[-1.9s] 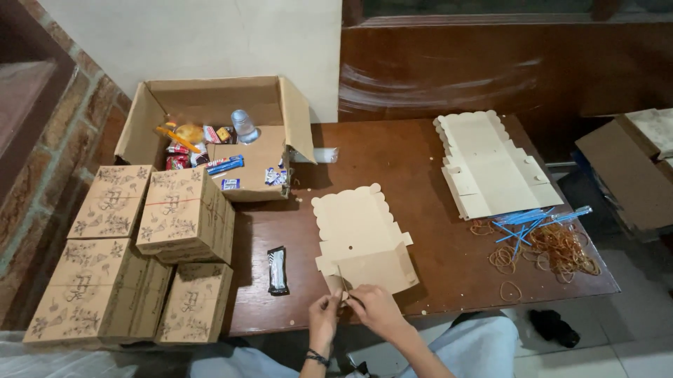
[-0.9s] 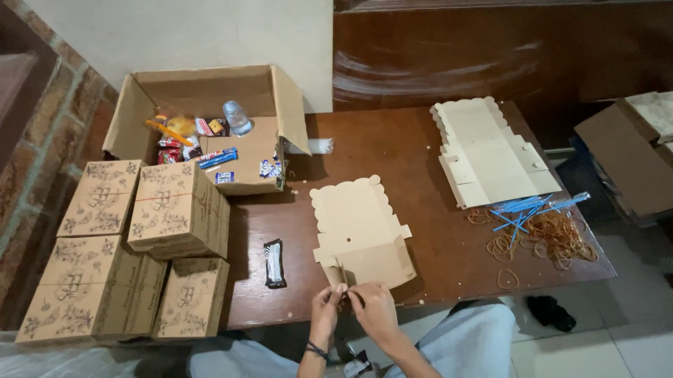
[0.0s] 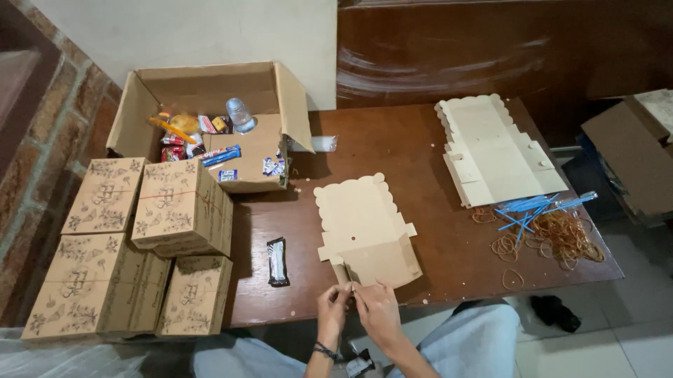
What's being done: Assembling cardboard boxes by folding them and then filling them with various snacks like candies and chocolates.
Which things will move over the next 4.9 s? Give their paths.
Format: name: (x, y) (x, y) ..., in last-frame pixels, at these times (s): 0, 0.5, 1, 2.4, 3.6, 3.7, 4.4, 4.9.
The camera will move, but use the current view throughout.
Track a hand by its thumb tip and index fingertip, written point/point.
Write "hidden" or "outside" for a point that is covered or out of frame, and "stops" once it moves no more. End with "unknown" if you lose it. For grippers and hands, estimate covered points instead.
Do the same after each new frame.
scalloped kraft cardboard snack box: (366, 233) (366, 234) (364, 233) (364, 244) (369, 249) (365, 255) stops
left hand: (350, 283)/(351, 297) (349, 289)/(353, 283) (352, 281)/(344, 293) (328, 252)/(320, 237) (336, 241)/(339, 234) (332, 246)/(333, 242) (399, 254)/(396, 258) (394, 257)/(396, 265)
right hand: (357, 294)/(353, 283) (357, 296)/(350, 288) (364, 301)/(357, 292) (398, 252)/(398, 236) (403, 274)/(406, 237) (400, 271)/(393, 247) (396, 265)/(390, 262) (406, 263)/(398, 266)

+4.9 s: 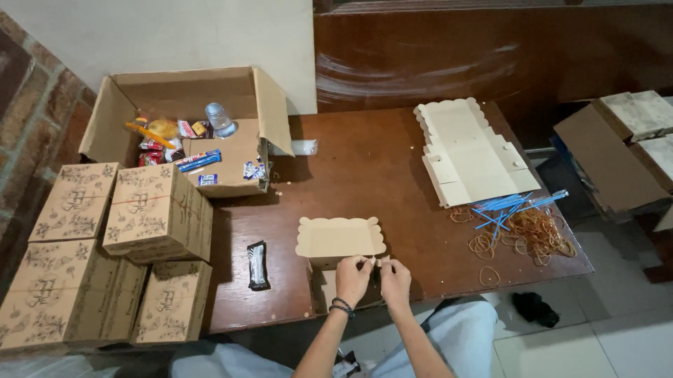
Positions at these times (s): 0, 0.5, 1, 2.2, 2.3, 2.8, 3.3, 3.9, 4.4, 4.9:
left hand: (373, 260)/(374, 267) (373, 258)/(369, 274) (374, 260)/(375, 271) (307, 277)/(314, 277) (304, 278)/(312, 280) (311, 274)/(317, 282) (313, 273)/(319, 278) (310, 271)/(315, 279) (320, 271)/(318, 279) (316, 274)/(314, 284)
right hand: (384, 265)/(377, 269) (383, 260)/(380, 276) (380, 261)/(373, 268) (314, 260)/(316, 270) (317, 265)/(318, 276) (321, 274)/(315, 279) (323, 274)/(317, 276) (324, 269)/(320, 273) (327, 272)/(319, 279) (331, 275)/(330, 278)

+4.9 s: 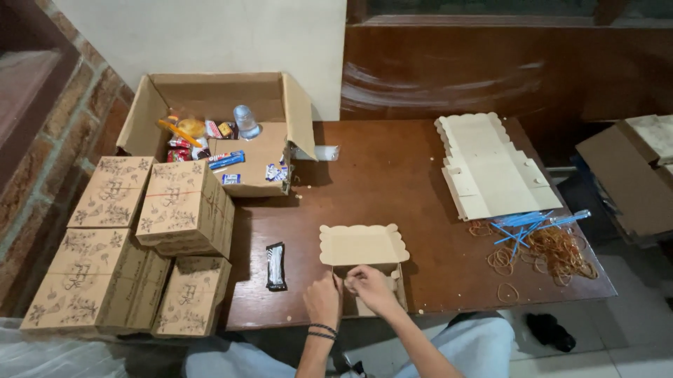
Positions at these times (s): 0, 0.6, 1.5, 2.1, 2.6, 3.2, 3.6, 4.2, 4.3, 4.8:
scalloped kraft cardboard snack box: (366, 267) (366, 266) (369, 277) (372, 287) (368, 283) (373, 274) (379, 272) (379, 262) stops
left hand: (334, 277)/(331, 287) (335, 235)/(323, 224) (333, 257)/(341, 250) (320, 281)/(337, 267) (326, 260)/(332, 254) (333, 265)/(339, 256) (335, 263)/(343, 258) (336, 264)/(343, 265) stops
right hand: (349, 279)/(348, 282) (395, 239)/(393, 231) (401, 258)/(396, 249) (346, 270)/(350, 271) (395, 256)/(398, 257) (351, 263)/(354, 277) (351, 259)/(346, 260) (354, 261)/(356, 262) (349, 266)/(350, 264) (351, 266)/(347, 266)

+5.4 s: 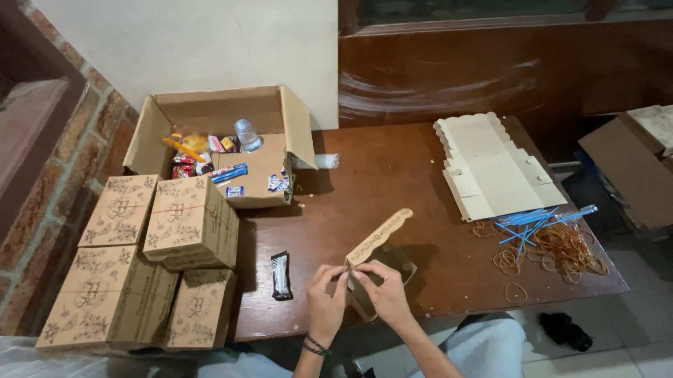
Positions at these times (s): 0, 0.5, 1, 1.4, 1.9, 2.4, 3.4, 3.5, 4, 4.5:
scalloped kraft cardboard snack box: (380, 266) (381, 265) (383, 263) (381, 264) (379, 267) (364, 279) (360, 276) (358, 275) stops
left hand: (345, 274)/(349, 271) (348, 276)/(351, 272) (348, 275)/(351, 269) (350, 277)/(355, 267) (345, 269)/(337, 251) (316, 260)/(313, 240) (382, 274)/(385, 268) (381, 273)/(383, 264) (386, 277)/(392, 270) (386, 278)/(389, 273)
right hand: (354, 272)/(350, 272) (356, 272)/(353, 275) (362, 267)/(359, 259) (357, 270)/(352, 269) (359, 267)/(357, 253) (408, 250)/(400, 243) (391, 262)/(392, 266) (390, 268)/(388, 268) stops

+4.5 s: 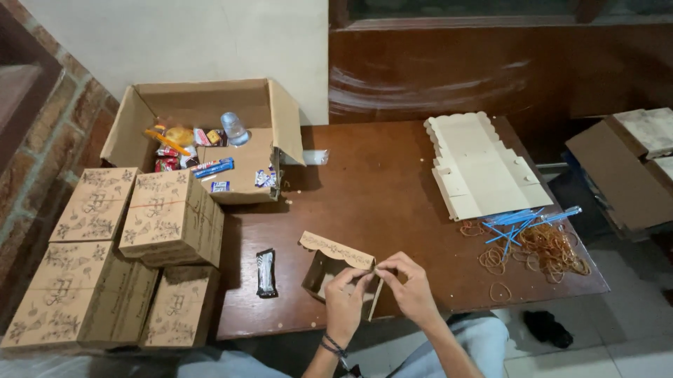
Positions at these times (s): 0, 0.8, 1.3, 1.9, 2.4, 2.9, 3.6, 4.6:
scalloped kraft cardboard snack box: (340, 273) (338, 272) (338, 271) (337, 270) (342, 265) (339, 261) (357, 252) (354, 264)
left hand: (371, 276)/(374, 271) (365, 277)/(370, 271) (360, 276)/(365, 269) (366, 267)/(369, 272) (356, 287)/(356, 260) (356, 317)/(349, 295) (372, 320)/(364, 292) (221, 138)/(219, 120)
right hand: (378, 271)/(375, 271) (374, 270)/(371, 271) (374, 272)/(375, 263) (372, 275)/(370, 251) (385, 254)/(384, 235) (359, 267)/(365, 236) (377, 276)/(378, 254) (381, 281)/(375, 270)

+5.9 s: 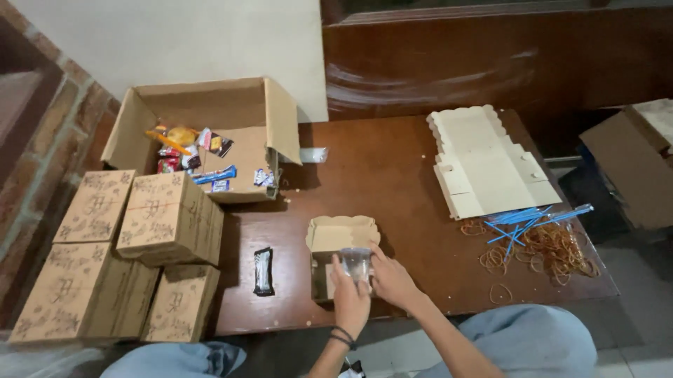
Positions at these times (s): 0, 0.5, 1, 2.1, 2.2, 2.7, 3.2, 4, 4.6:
clear plastic water cup: (355, 265) (361, 277) (358, 276) (359, 266) stops
black and silver wrapped snack bar: (263, 271) (263, 271) (263, 271) (347, 285) (347, 286) (345, 284) (353, 280) (342, 275) (346, 286)
left hand: (358, 279)/(333, 254) (361, 288)/(353, 261) (332, 278)/(329, 262) (339, 283)/(348, 282) (341, 281)/(346, 284) (332, 286)/(345, 281) (343, 282)/(353, 269) (334, 270)/(338, 266) (335, 275)/(348, 272)
right hand: (372, 273)/(367, 264) (371, 272)/(371, 274) (362, 281)/(356, 261) (360, 280)/(353, 279) (351, 280)/(353, 280) (351, 268)/(356, 281) (358, 256)/(362, 269) (339, 329)/(347, 325) (350, 281)/(349, 285)

